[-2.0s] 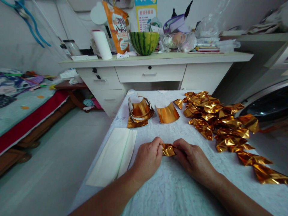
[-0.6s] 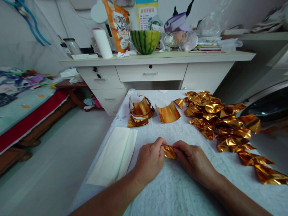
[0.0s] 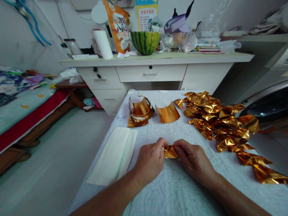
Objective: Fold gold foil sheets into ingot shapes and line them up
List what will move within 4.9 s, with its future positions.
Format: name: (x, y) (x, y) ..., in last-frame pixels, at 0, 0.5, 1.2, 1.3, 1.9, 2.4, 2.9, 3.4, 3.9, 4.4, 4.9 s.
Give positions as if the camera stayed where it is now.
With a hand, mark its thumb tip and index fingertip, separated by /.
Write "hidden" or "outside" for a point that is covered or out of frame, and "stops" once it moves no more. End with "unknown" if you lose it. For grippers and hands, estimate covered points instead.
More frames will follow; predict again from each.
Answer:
folded gold foil ingot: (171, 152) (171, 151) (171, 151) (172, 151) (172, 150) (171, 147) (171, 145) (175, 148) (174, 147) (174, 149) (174, 149)
left hand: (161, 149)/(167, 147) (164, 148)/(170, 142) (164, 146)/(169, 150) (164, 146)/(169, 150) (163, 146)/(168, 149) (161, 144)/(165, 146) (162, 144)/(166, 141) (167, 148)/(165, 146) stops
right hand: (176, 148)/(173, 150) (176, 147)/(173, 149) (177, 146)/(175, 149) (177, 147)/(176, 151) (179, 145)/(176, 147) (183, 150)/(177, 145) (182, 145)/(180, 147) (185, 145)/(184, 147) (184, 147)/(184, 149) (183, 148)/(183, 148) (185, 150)/(183, 149)

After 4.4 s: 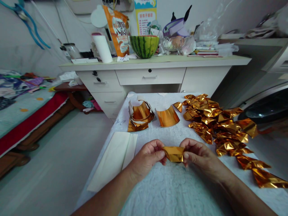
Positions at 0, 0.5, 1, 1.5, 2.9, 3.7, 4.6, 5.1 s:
folded gold foil ingot: (174, 154) (174, 155) (174, 155) (174, 149) (209, 113) hidden hidden hidden
left hand: (167, 153)/(164, 152) (167, 153)/(164, 151) (169, 153)/(164, 152) (164, 156)/(168, 157) (158, 153)/(162, 138) (160, 153)/(166, 143) (160, 155)/(167, 151) (160, 156)/(168, 152)
right hand: (183, 154)/(183, 153) (185, 156)/(183, 154) (184, 155)/(183, 155) (186, 146)/(180, 141) (215, 125)/(216, 122) (201, 130)/(202, 130) (177, 118)/(179, 120) (181, 115)/(181, 121)

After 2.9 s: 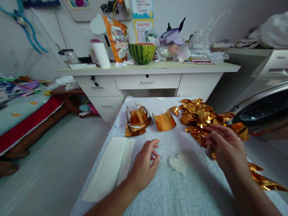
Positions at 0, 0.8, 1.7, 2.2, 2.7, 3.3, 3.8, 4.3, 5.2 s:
gold foil sheet: (164, 121) (164, 121) (164, 121) (164, 119) (169, 121) (168, 137) (164, 163) (165, 165) (168, 159)
left hand: (155, 158)/(159, 143) (157, 159)/(163, 148) (158, 161)/(165, 156) (158, 161)/(165, 157) (159, 162)/(164, 157) (158, 149)/(149, 135) (150, 141)/(149, 136) (156, 158)/(160, 146) (163, 161)/(159, 150)
right hand: (210, 130)/(210, 126) (197, 134)/(197, 134) (174, 122)/(176, 124) (177, 119)/(177, 125) (186, 117)/(183, 119) (186, 145)/(185, 145) (183, 165)/(179, 164) (177, 161)/(178, 164) (176, 149)/(177, 142)

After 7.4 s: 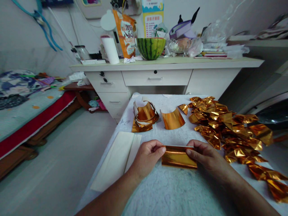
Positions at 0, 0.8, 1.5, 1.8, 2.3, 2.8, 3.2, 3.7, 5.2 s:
gold foil sheet: (178, 157) (177, 156) (175, 158) (175, 158) (173, 157) (172, 158) (173, 158) (171, 159) (172, 157)
left hand: (166, 149)/(164, 153) (164, 151)/(166, 154) (165, 154)/(169, 158) (165, 156)/(169, 160) (167, 165)/(169, 157) (165, 168)/(169, 157) (167, 161)/(169, 158) (165, 163)/(169, 160) (165, 167)/(166, 163)
right hand: (186, 150)/(189, 155) (182, 149)/(185, 146) (181, 150)/(181, 154) (181, 150)/(178, 156) (172, 160)/(177, 156) (170, 164)/(176, 154) (173, 160)/(176, 156) (174, 160)/(172, 162) (171, 164)/(176, 157)

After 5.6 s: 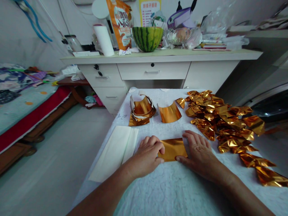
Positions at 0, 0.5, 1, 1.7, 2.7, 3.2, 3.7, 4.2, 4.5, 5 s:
left hand: (160, 159)/(163, 155) (159, 159)/(163, 156) (166, 168)/(163, 156) (164, 158)/(162, 161) (161, 150)/(158, 155) (161, 149)/(158, 153) (161, 149)/(158, 151) (159, 150)/(159, 147) (159, 150)/(162, 152) (160, 150)/(160, 152)
right hand: (178, 155)/(182, 135) (191, 152)/(187, 135) (178, 159)/(173, 155) (182, 155)/(179, 159) (181, 148)/(182, 153) (180, 148)/(181, 152) (180, 148)/(181, 151) (180, 147)/(182, 149) (178, 147)/(179, 152) (169, 149)/(173, 148)

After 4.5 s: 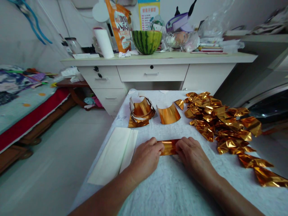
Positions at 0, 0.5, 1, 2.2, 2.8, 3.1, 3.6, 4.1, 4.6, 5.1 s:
gold foil sheet: (169, 147) (168, 147) (168, 147) (168, 148) (169, 145) (169, 145) (169, 144) (170, 142) (171, 141) (170, 144)
left hand: (159, 151)/(161, 154) (160, 152)/(160, 154) (159, 153)/(159, 153) (160, 155)/(161, 155) (166, 151)/(163, 155) (165, 149)/(161, 152) (162, 147)/(160, 151) (159, 145)/(162, 140) (164, 145)/(159, 134) (166, 156)/(162, 135)
right hand: (178, 148)/(179, 153) (169, 150)/(173, 149) (168, 151)/(174, 147) (175, 153)/(176, 156) (175, 150)/(174, 154) (177, 149)/(178, 153) (178, 149)/(178, 152) (184, 146)/(180, 148) (186, 145)/(181, 145) (185, 145)/(179, 143)

